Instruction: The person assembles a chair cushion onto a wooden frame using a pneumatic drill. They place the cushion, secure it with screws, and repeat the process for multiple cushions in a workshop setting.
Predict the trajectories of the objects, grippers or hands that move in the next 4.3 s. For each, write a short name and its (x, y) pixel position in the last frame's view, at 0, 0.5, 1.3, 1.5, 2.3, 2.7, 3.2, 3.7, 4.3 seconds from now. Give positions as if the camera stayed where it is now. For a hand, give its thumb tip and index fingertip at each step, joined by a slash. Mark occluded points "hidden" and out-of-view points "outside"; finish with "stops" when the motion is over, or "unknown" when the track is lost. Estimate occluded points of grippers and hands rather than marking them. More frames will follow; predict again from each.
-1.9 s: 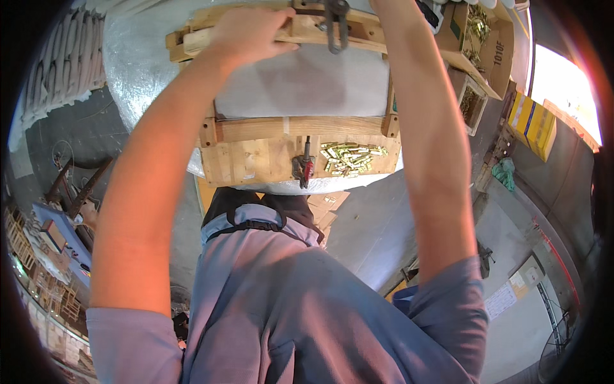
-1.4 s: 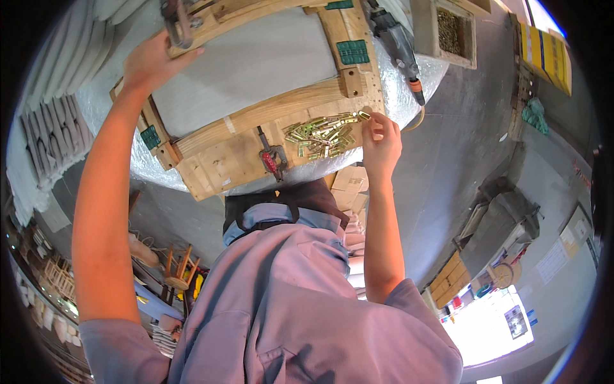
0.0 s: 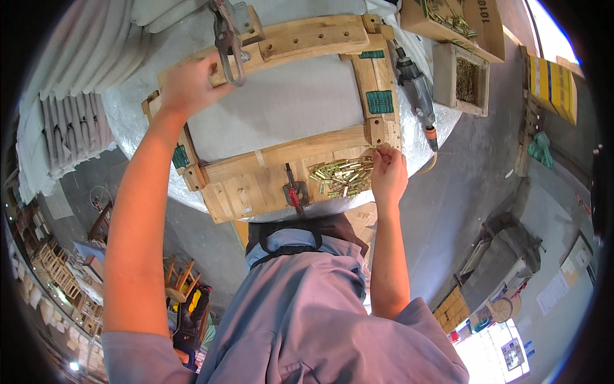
small brass bracket: hidden hidden hidden (378, 160) (343, 84) (351, 68) (354, 66) (345, 63) (347, 65)
left hand: (231, 84)/(225, 57) (230, 86)/(223, 60) (231, 85)/(223, 59) (230, 85)/(223, 55) (244, 82)/(226, 64) stops
right hand: (378, 154)/(383, 152) (376, 160)/(381, 156) (371, 165)/(376, 159) (376, 164)/(381, 160) (344, 91)/(347, 87) (349, 76)/(359, 75) (361, 77)/(359, 68) (345, 70)/(350, 64) (344, 72)/(351, 62)

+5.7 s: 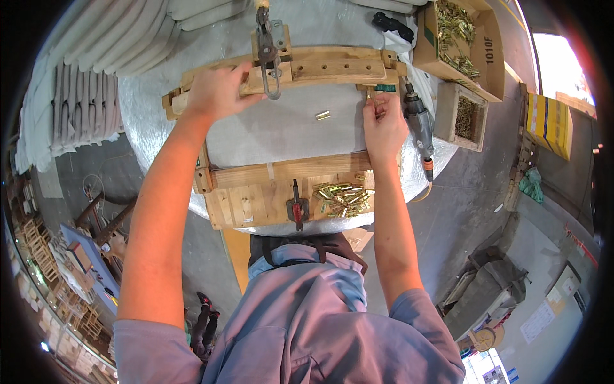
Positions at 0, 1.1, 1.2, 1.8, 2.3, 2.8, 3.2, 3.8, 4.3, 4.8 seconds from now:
small brass bracket: (322, 115) (322, 115) (322, 115) (322, 115) (278, 120) (237, 128) (208, 135) (210, 143) (204, 134) (203, 125)
left hand: (261, 96)/(247, 70) (254, 98)/(245, 71) (254, 98)/(245, 71) (315, 133)/(303, 113) (251, 121)/(251, 120) (197, 135)/(197, 131) (210, 148)/(208, 141) (207, 142)/(206, 136) (212, 141)/(209, 137) (204, 124)/(194, 121)

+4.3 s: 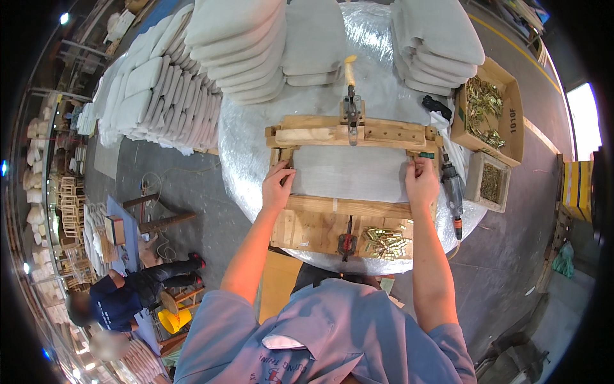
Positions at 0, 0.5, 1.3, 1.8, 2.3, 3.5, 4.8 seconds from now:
grey pneumatic drill with orange hose: (452, 190) (452, 190) (452, 190) (452, 183) (453, 177) (378, 256) (497, 236)
left hand: (293, 174)/(292, 171) (291, 160)/(283, 155) (294, 159)/(284, 155) (294, 154)/(288, 152) (295, 151)/(291, 149) (372, 228)/(379, 234) (349, 216)/(345, 189)
right hand: (412, 164)/(418, 163) (411, 164)/(417, 164) (412, 164)/(417, 165) (439, 160)/(440, 160) (440, 179)/(460, 178) (373, 282)/(385, 276) (492, 211)/(499, 214)

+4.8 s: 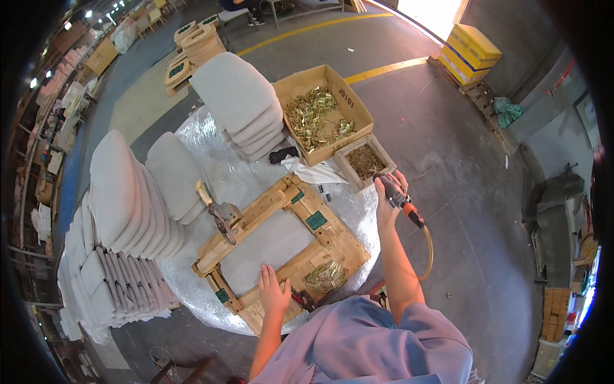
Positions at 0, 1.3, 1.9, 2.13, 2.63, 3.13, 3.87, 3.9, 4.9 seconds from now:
grey pneumatic drill with orange hose: (395, 194) (390, 282) (387, 295) (391, 294) (390, 287) (387, 277) (366, 221) (365, 219) (326, 207)
left hand: (287, 281)/(269, 267) (301, 260)/(308, 272) (272, 278)/(301, 264) (276, 278)/(305, 263) (301, 273)/(307, 263) (299, 270)/(300, 262) (302, 233)/(302, 237) (300, 230)/(300, 233) (303, 227)/(300, 212)
right hand: (376, 182)/(386, 177) (386, 284)/(383, 251) (374, 302)/(378, 265) (376, 300)/(379, 263) (373, 293)/(382, 257) (370, 282)/(376, 248) (345, 224)/(357, 202) (342, 221)/(354, 200) (308, 212)/(313, 190)

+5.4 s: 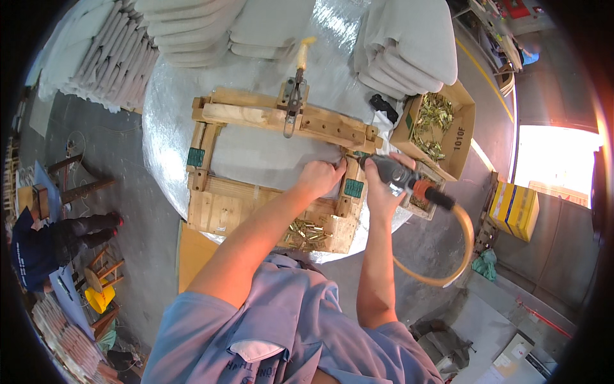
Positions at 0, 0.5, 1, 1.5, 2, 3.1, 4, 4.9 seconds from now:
grey pneumatic drill with orange hose: (395, 175) (399, 191) (370, 296) (363, 311) (359, 315) (361, 314) (361, 308) (357, 290)
left hand: (332, 172)/(342, 159) (327, 167)/(333, 158) (282, 208)/(288, 197) (282, 224)/(291, 220) (271, 212)/(295, 213) (284, 227)/(294, 225) (286, 221)/(291, 221) (280, 208)/(284, 208)
right hand: (367, 161)/(390, 154) (375, 178)/(403, 168) (359, 290)/(386, 273) (350, 307)/(378, 290) (341, 306)/(369, 292) (345, 305)/(372, 291) (344, 299)/(370, 286) (344, 282)/(367, 269)

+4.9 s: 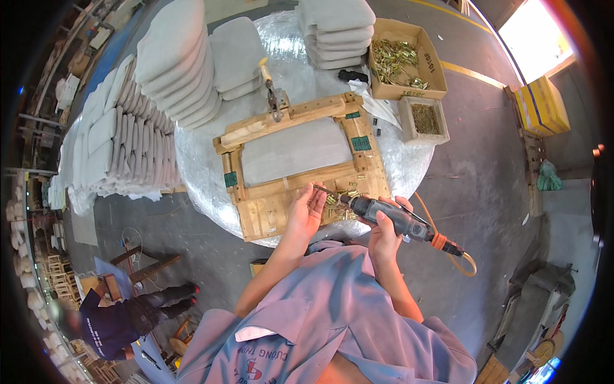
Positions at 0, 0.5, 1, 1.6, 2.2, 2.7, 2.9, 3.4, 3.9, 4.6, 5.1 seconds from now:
grey pneumatic drill with orange hose: (398, 219) (391, 195) (400, 175) (394, 131) (379, 127) (366, 107) (366, 104) (340, 204) (302, 212) (272, 170) (235, 155)
left hand: (308, 186)/(311, 185) (308, 180)/(312, 179) (306, 168)/(308, 167) (301, 160)/(304, 161) (302, 168)/(304, 170) (284, 214)/(287, 216) (271, 214)/(275, 216) (270, 188)/(276, 187) (251, 188)/(257, 186) (248, 170)/(256, 170) (253, 179)/(254, 166)
right hand: (379, 213)/(398, 196) (387, 188)/(392, 179) (392, 168)/(402, 158) (376, 126)/(396, 115) (355, 125)/(371, 106) (341, 111)/(354, 96) (345, 109)/(357, 96) (322, 198)/(351, 177) (287, 205)/(315, 183) (261, 172)/(282, 147) (229, 162)/(236, 136)

